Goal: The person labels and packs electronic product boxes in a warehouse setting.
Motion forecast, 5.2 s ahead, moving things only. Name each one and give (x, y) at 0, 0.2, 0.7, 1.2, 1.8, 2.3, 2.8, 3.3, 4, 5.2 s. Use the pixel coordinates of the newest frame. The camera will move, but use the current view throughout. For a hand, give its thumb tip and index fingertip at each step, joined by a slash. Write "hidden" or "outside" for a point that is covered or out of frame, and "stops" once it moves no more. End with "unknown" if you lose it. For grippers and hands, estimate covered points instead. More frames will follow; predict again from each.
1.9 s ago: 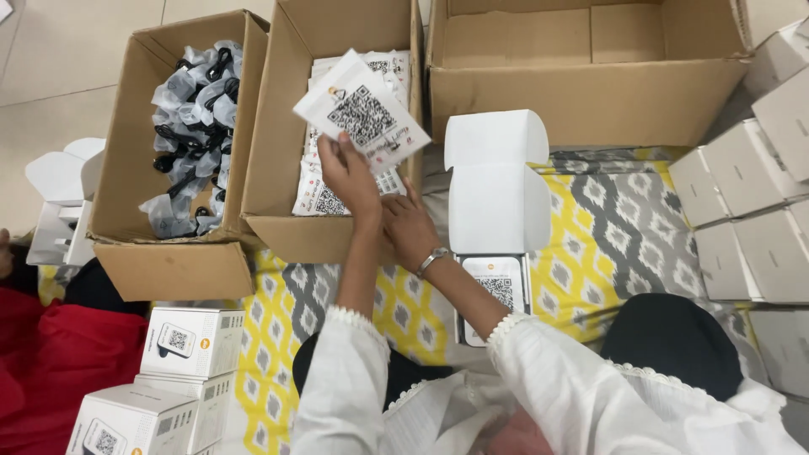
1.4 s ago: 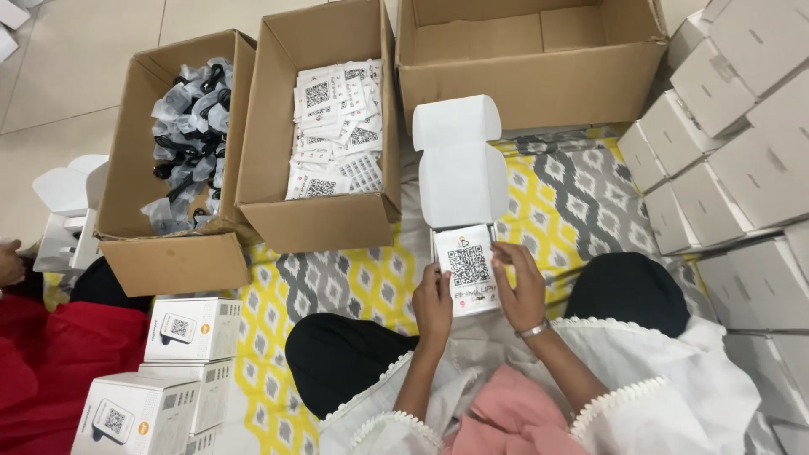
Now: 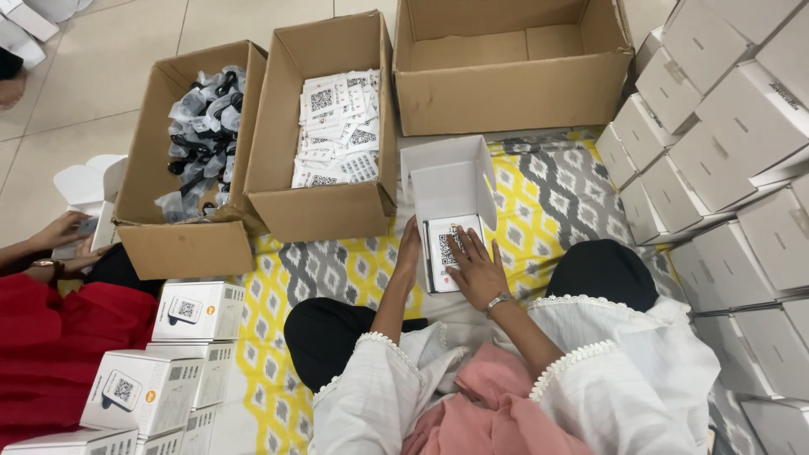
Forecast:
white product box: (453, 246) (453, 244) (456, 250) (458, 254) (461, 270) (471, 273) (463, 261) (463, 261) (463, 261) (457, 256)
white QR code card: (455, 252) (456, 251) (461, 275) (461, 275) hidden hidden hidden hidden hidden hidden
empty brown cardboard carton: (509, 61) (509, 61) (509, 61) (509, 61) (509, 61) (509, 61) (510, 51) (515, 31) (506, 43) hidden
left hand: (413, 222)/(421, 214) (417, 228)/(419, 214) (423, 240)/(423, 215) (409, 221)/(426, 216) (438, 259)/(421, 235) (470, 219)/(458, 194) (470, 193)/(453, 180) (469, 190)/(455, 183) (470, 191)/(458, 188) (463, 189)/(455, 187)
right hand: (451, 268)/(451, 235) (478, 264)/(477, 256) (501, 246)/(498, 238) (502, 247)/(496, 243) (478, 262)/(496, 238) (475, 230)/(475, 198) (567, 68)/(573, 32) (530, 40)/(553, 21) (523, 100)/(515, 83) (473, 203)/(493, 177)

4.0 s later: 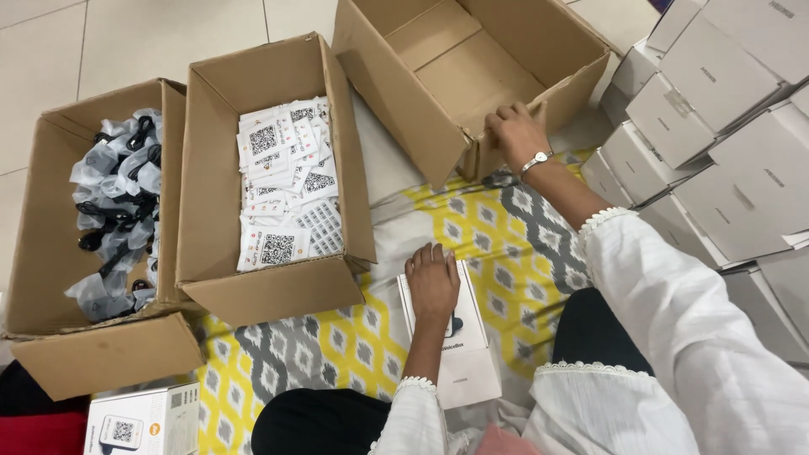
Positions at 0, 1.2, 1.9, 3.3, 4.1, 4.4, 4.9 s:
white product box: (455, 335) (448, 332) (449, 338) (449, 333) (435, 315) (434, 305) (440, 317)
left hand: (451, 252)/(437, 245) (444, 252)/(434, 246) (437, 366)/(424, 341) (396, 331)/(395, 299) (402, 323)/(390, 290) (409, 318)/(393, 285) (416, 336)/(392, 304)
right hand: (496, 144)/(485, 125) (459, 273)/(476, 238) (473, 344)/(478, 323) (485, 299)/(483, 295) (472, 295)/(472, 286) (466, 301)/(471, 276) (472, 319)/(484, 279)

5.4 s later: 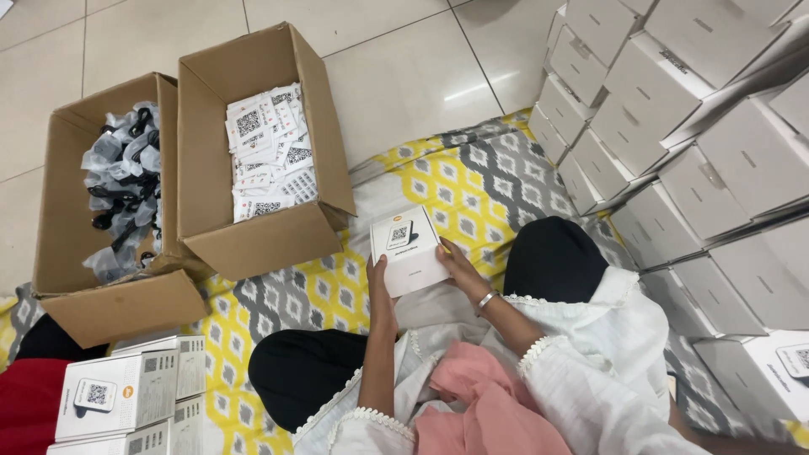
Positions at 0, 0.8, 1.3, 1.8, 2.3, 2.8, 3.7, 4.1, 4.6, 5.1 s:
white product box: (408, 250) outside outside outside hidden hidden hidden hidden hidden hidden
white product box: (116, 392) (116, 392) (116, 392) (116, 392) (116, 392) (116, 392) (153, 352) (364, 279) (411, 257) (401, 272)
left hand: (382, 259)/(376, 251) (595, 41)/outside outside outside (337, 235)/(327, 222) (221, 358)/(208, 350) (178, 357)/(140, 361) (370, 308)/(343, 296) (402, 289)/(395, 289) (384, 298)/(375, 298)
right hand: (438, 247)/(442, 239) (649, 129)/(804, 75) outside (649, 25)/outside (361, 265)/(359, 225) (257, 372)/(249, 340) (247, 317)/(211, 340) (395, 261)/(369, 262) (431, 279)/(446, 230) (435, 271)/(439, 236)

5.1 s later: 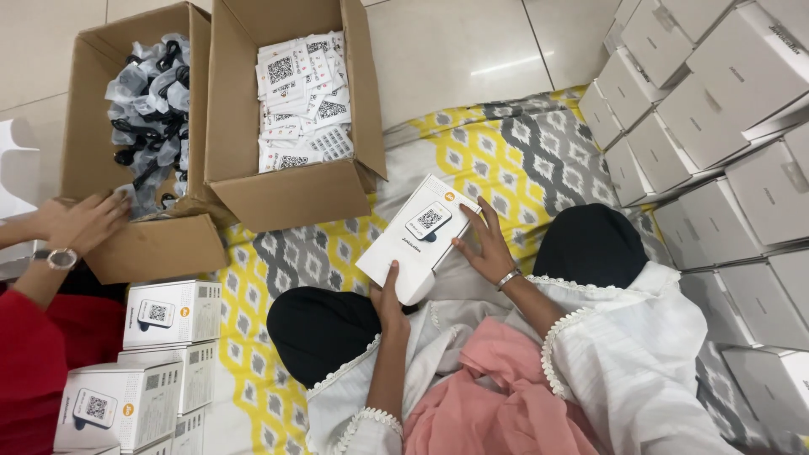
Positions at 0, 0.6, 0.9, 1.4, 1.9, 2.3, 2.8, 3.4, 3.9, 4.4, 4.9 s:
white product box: (418, 239) (427, 231) (433, 218) (427, 225) (424, 221) (421, 216) (435, 229) (450, 231) (450, 222) (460, 211) (460, 211)
left hand: (397, 264)/(387, 264) (428, 234)/(440, 217) (423, 214)/(443, 194) (430, 249)/(427, 243) (437, 251)/(427, 230) (443, 251)/(434, 229) (418, 218)/(401, 204) (422, 203)/(408, 185) (315, 183)/(297, 164) (312, 191)/(307, 172) (274, 155)/(273, 158)
right hand: (454, 241)/(463, 205) (453, 258)/(469, 194) (468, 222)/(480, 190) (478, 213)/(478, 226) (448, 253)/(442, 242) (460, 244)/(446, 227) (468, 242)/(474, 202) (483, 237)/(482, 198) (464, 221)/(474, 181) (328, 170)/(320, 161) (332, 185)/(335, 180)

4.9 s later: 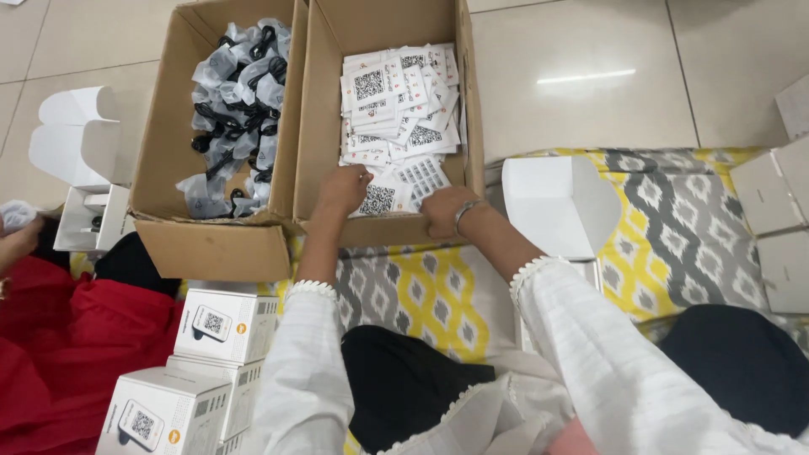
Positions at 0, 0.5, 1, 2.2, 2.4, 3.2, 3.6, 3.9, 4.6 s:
white product box: (559, 259) (559, 259) (559, 259) (559, 259) (559, 259) (543, 289) (519, 290) (534, 306) (530, 296)
white QR code card: hidden hidden (400, 128) (484, 249) (529, 271) (583, 287) (553, 287) (598, 266) (592, 278)
left hand: (369, 176)/(366, 177) (387, 166)/(362, 141) (385, 141)/(384, 139) (473, 296)/(480, 299) (514, 319)/(515, 319) (526, 298)/(507, 282) (500, 303)/(491, 295) (515, 307)/(496, 282) (576, 301)/(572, 264)
right hand: (432, 224)/(434, 216) (445, 230)/(449, 227) (436, 228)/(442, 222) (538, 307)/(528, 286) (562, 334)/(565, 312) (621, 298)/(609, 305) (597, 293)/(587, 301) (641, 278)/(632, 281) (571, 328)/(571, 288)

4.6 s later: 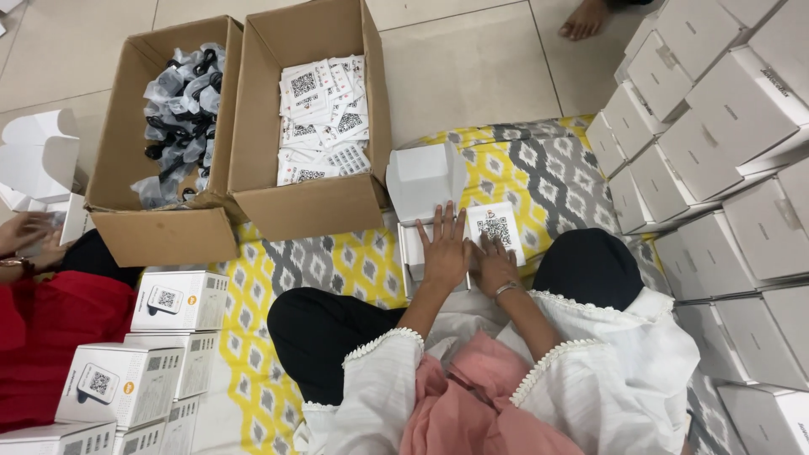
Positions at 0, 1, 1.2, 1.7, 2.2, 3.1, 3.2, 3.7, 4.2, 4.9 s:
plastic-wrapped QR speaker device: hidden hidden (505, 52) (509, 58) (493, 47) (422, 243) (426, 259) (419, 281) (419, 262) (420, 262)
left hand: (467, 241)/(460, 209) (453, 149)/(444, 122) (470, 107)/(460, 82) (500, 80)/(478, 62) (473, 75)/(466, 73) (414, 241)/(410, 227) (417, 250)/(413, 236) (401, 246)/(397, 250) (418, 288)/(398, 251) (423, 291)/(405, 255)
right hand: (476, 273)/(473, 238) (485, 173)/(487, 146) (504, 126)/(517, 100) (507, 71)/(531, 53) (505, 72)/(503, 66) (423, 193)/(419, 187) (414, 201)/(426, 143) (426, 273)/(435, 238) (431, 241)/(447, 227) (437, 308)/(422, 250)

